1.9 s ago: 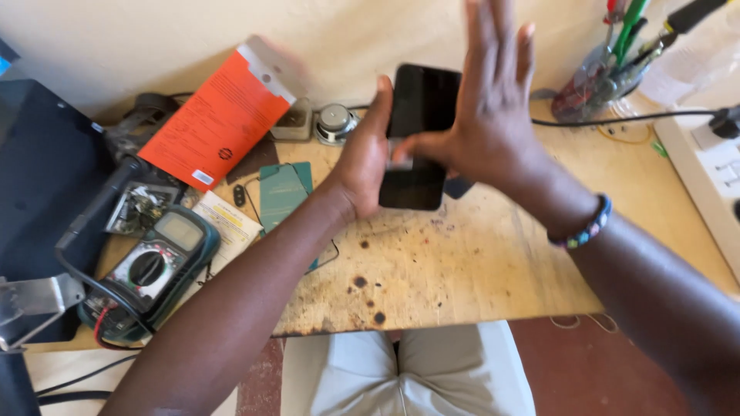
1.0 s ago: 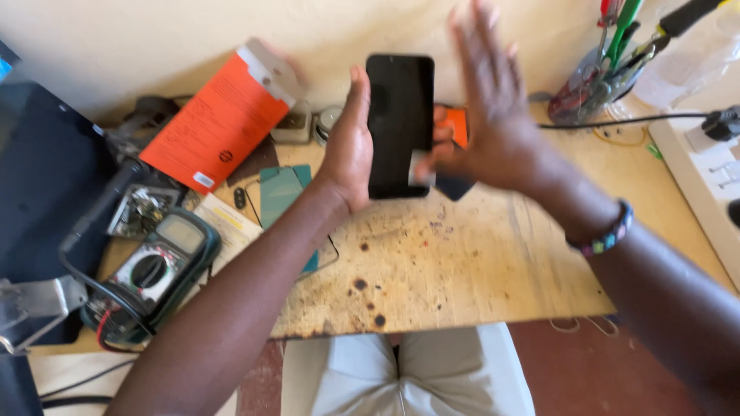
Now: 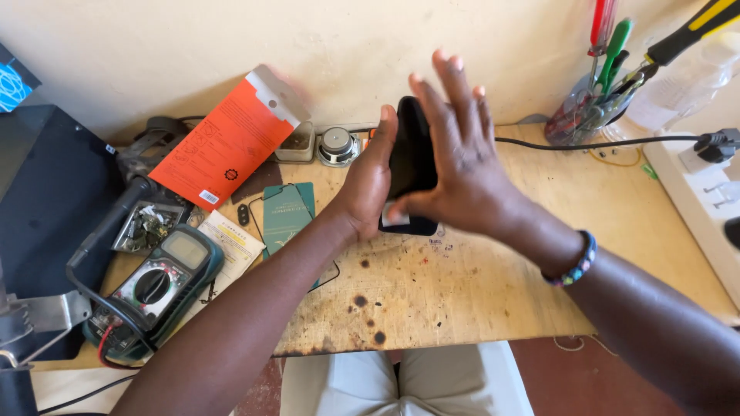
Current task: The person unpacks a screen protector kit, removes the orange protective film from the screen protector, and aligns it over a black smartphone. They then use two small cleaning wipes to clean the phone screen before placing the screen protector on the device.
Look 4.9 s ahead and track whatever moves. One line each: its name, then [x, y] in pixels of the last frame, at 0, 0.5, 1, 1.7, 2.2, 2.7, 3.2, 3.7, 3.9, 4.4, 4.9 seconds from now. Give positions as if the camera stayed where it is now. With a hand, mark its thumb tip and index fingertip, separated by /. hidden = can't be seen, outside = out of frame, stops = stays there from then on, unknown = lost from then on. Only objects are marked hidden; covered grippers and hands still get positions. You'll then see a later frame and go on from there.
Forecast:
black smartphone: [413, 165] [422, 165] [426, 170] [429, 172] [427, 173] [435, 182] [415, 158] [423, 163] [408, 160] [410, 153] [407, 151]
small white wet wipe: [394, 215] [434, 116] [439, 115] [412, 120] [422, 114] [428, 111] [436, 108] [405, 143] [382, 220] [409, 158] [416, 188]
left hand: [385, 108]/[440, 116] [388, 111]/[464, 140] [393, 111]/[470, 143] [404, 121]/[465, 147] [407, 129]/[464, 151] [407, 124]/[470, 167] [387, 114]/[450, 128] [395, 116]/[444, 136] [390, 117]/[422, 124] [367, 101]/[423, 108] [364, 102]/[401, 104]
right hand: [385, 202]/[431, 64] [429, 114]/[477, 76] [439, 106]/[446, 98] [417, 115]/[435, 99] [423, 113]/[445, 93] [430, 107]/[435, 100] [431, 118]/[461, 74] [390, 158]/[473, 37] [374, 215]/[432, 84] [388, 176]/[468, 44] [402, 189]/[442, 60]

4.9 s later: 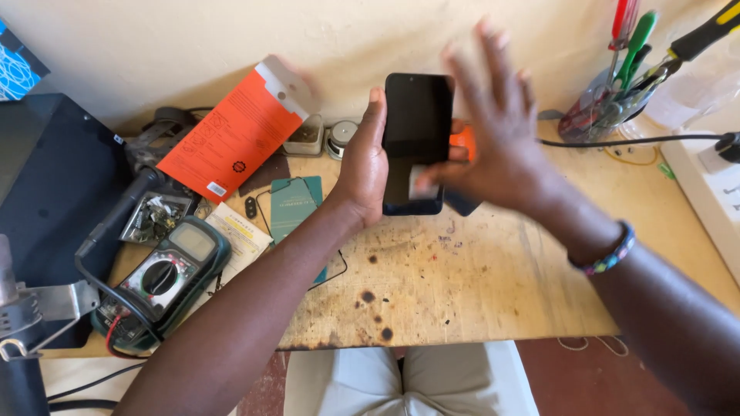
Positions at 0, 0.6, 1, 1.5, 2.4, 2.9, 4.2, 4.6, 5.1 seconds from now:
black smartphone: [415, 144] [426, 156] [426, 155] [431, 161] [432, 158] [429, 156] [416, 144] [426, 158] [410, 140]
small white wet wipe: [423, 183] [423, 141] [407, 200] [440, 100] [408, 163] [402, 154] [422, 145] [433, 103] [437, 128]
left hand: [372, 93]/[410, 96] [388, 102]/[446, 119] [392, 106]/[420, 96] [399, 105]/[468, 128] [389, 99]/[446, 143] [376, 91]/[454, 124] [380, 87]/[444, 102] [395, 97]/[464, 127] [368, 86]/[415, 103]
right hand: [409, 184]/[453, 51] [422, 137]/[473, 84] [401, 191]/[478, 60] [435, 97]/[462, 81] [401, 170]/[474, 59] [389, 158]/[490, 35] [423, 139]/[444, 103] [433, 98]/[445, 98] [434, 128]/[449, 104]

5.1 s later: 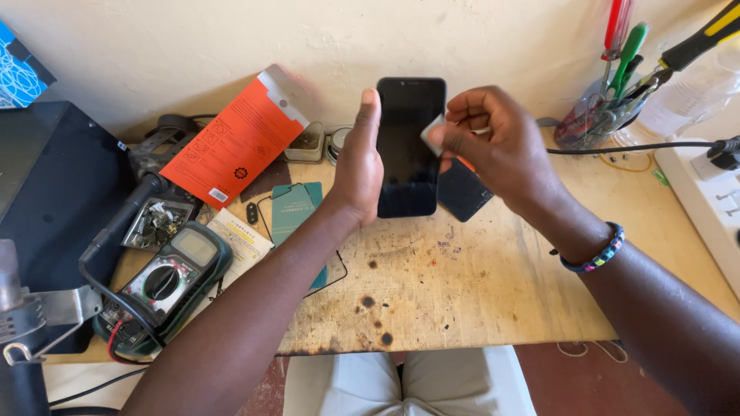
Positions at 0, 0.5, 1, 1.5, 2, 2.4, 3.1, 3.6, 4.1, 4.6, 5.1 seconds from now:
black smartphone: [409, 147] [405, 137] [406, 138] [393, 132] [373, 118] [376, 121] [376, 134] [384, 140] [381, 144] [409, 187] [436, 214]
small white wet wipe: [435, 135] [388, 214] [389, 212] [425, 166] [425, 166] [425, 166] [449, 180] [455, 231] stops
dark phone back cover: [460, 191] [460, 191] [460, 191] [460, 191] [460, 191] [460, 191] [465, 181] [469, 196] [485, 209] stops
left hand: [368, 94]/[414, 110] [360, 92]/[368, 100] [362, 95]/[377, 89] [342, 80]/[429, 101] [314, 64]/[404, 78] [329, 59]/[402, 78] [338, 63]/[400, 99] [343, 65]/[413, 101] [344, 66]/[371, 82] [388, 110]/[387, 121] [402, 133]/[411, 149]
right hand: [433, 135]/[448, 111] [377, 214]/[452, 96] [384, 217]/[450, 89] [468, 163]/[453, 148] [426, 158]/[455, 168] [441, 190]/[447, 200] [462, 196]/[470, 159] [458, 197]/[444, 201] [435, 204]/[427, 179] [440, 158]/[427, 121] [450, 170]/[426, 147]

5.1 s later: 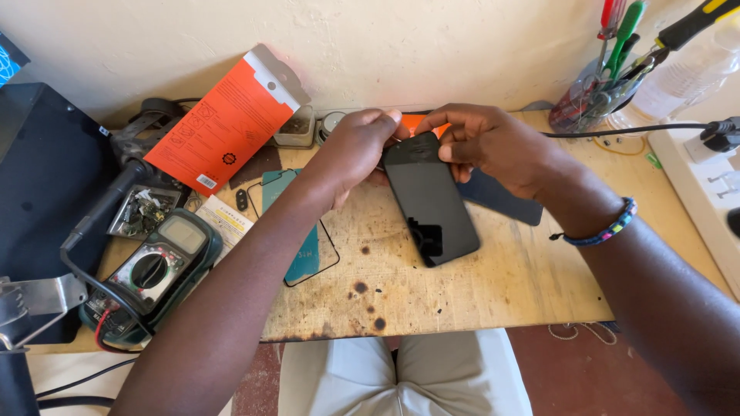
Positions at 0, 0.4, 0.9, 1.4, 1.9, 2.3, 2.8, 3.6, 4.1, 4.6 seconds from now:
black smartphone: [431, 200] [508, 170] [493, 186] [478, 194] [442, 208] stops
dark phone back cover: [491, 193] [491, 193] [491, 193] [476, 208] hidden hidden hidden hidden hidden hidden
green and white wipe sachet: hidden hidden [401, 152] [397, 154] [409, 152] [411, 144] [412, 151] [346, 217] stops
pink and white wipe sachet: hidden hidden [391, 155] [384, 154] [396, 149] [396, 141] [398, 149] [392, 103] [406, 115] [406, 109]
left hand: [396, 117]/[405, 134] [402, 145]/[412, 149] [386, 154]/[390, 148] [383, 165]/[379, 149] [404, 136]/[405, 132] [406, 127]/[406, 121] [408, 127]/[411, 135] [387, 96]/[396, 87] [400, 115]/[410, 89] [400, 108]/[402, 79]
right hand: [446, 155]/[421, 131] [488, 125]/[454, 122] [461, 156]/[445, 145] [450, 222]/[451, 168] [423, 146]/[417, 125] [420, 138]/[417, 134] [410, 135]/[409, 137] [414, 109]/[413, 106] [422, 114]/[419, 109] [424, 114]/[421, 106]

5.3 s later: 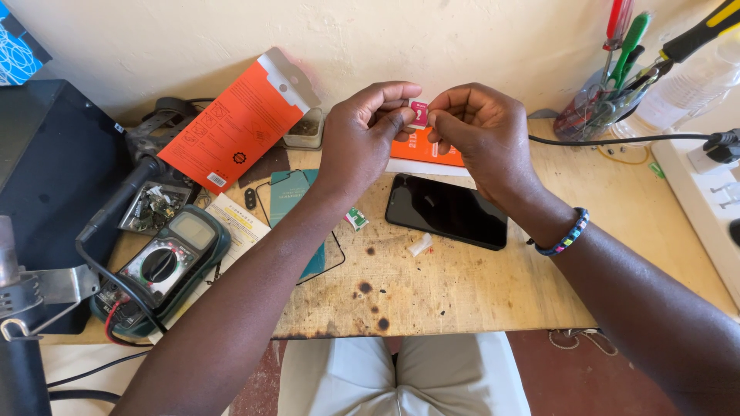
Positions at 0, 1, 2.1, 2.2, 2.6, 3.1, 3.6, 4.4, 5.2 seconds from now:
pink and white wipe sachet: [417, 113] [422, 114] [344, 168] stops
small white dry wipe: hidden hidden [429, 120] [430, 119] [430, 122] [425, 117] [423, 104] [421, 106] [434, 182]
left hand: [410, 110]/[417, 87] [413, 113]/[421, 92] [397, 130]/[404, 121] [420, 135]/[420, 116] [431, 131]/[431, 107] [426, 129]/[420, 116] [418, 112]/[419, 104] [419, 111]/[422, 112] [406, 235]/[407, 173]
right hand: [433, 118]/[431, 112] [439, 119]/[436, 115] [441, 123]/[436, 120] [440, 124]/[436, 121] [440, 122]/[433, 121] [438, 116]/[431, 99] [428, 118]/[432, 121] [421, 119]/[428, 112] [439, 179]/[436, 177]

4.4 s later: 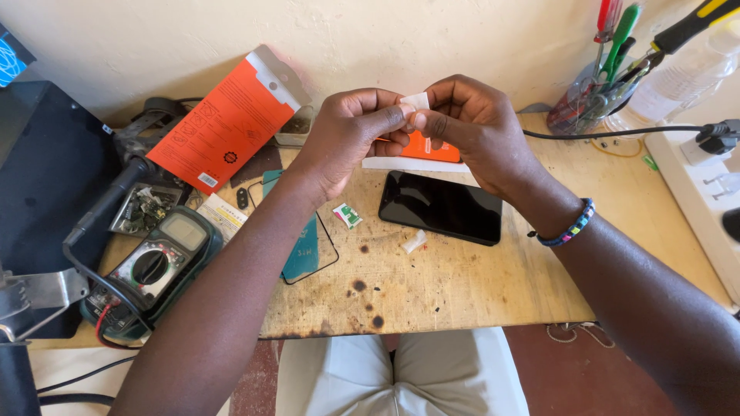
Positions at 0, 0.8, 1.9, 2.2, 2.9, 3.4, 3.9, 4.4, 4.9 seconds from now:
black smartphone: [441, 207] [440, 207] [403, 136] [409, 146] [390, 134] [409, 155] [417, 170] [419, 175] [421, 177]
small white dry wipe: [414, 104] [429, 180] [408, 130] [417, 127] [393, 98] [413, 116] [448, 123] [446, 114] [428, 117]
left hand: [412, 109]/[415, 110] [401, 234]/[402, 172] [340, 70]/[419, 82] [425, 117]/[424, 107] [389, 91]/[391, 94] [422, 118]/[425, 118] [411, 95]/[444, 113] [401, 88]/[464, 136] [410, 94]/[466, 123]
right hand: [414, 117]/[421, 110] [434, 177]/[431, 176] [412, 130]/[427, 140] [419, 124]/[453, 119] [442, 123]/[396, 93] [413, 117]/[433, 81] [432, 123]/[424, 93] [438, 114]/[432, 93] [417, 113]/[414, 98]

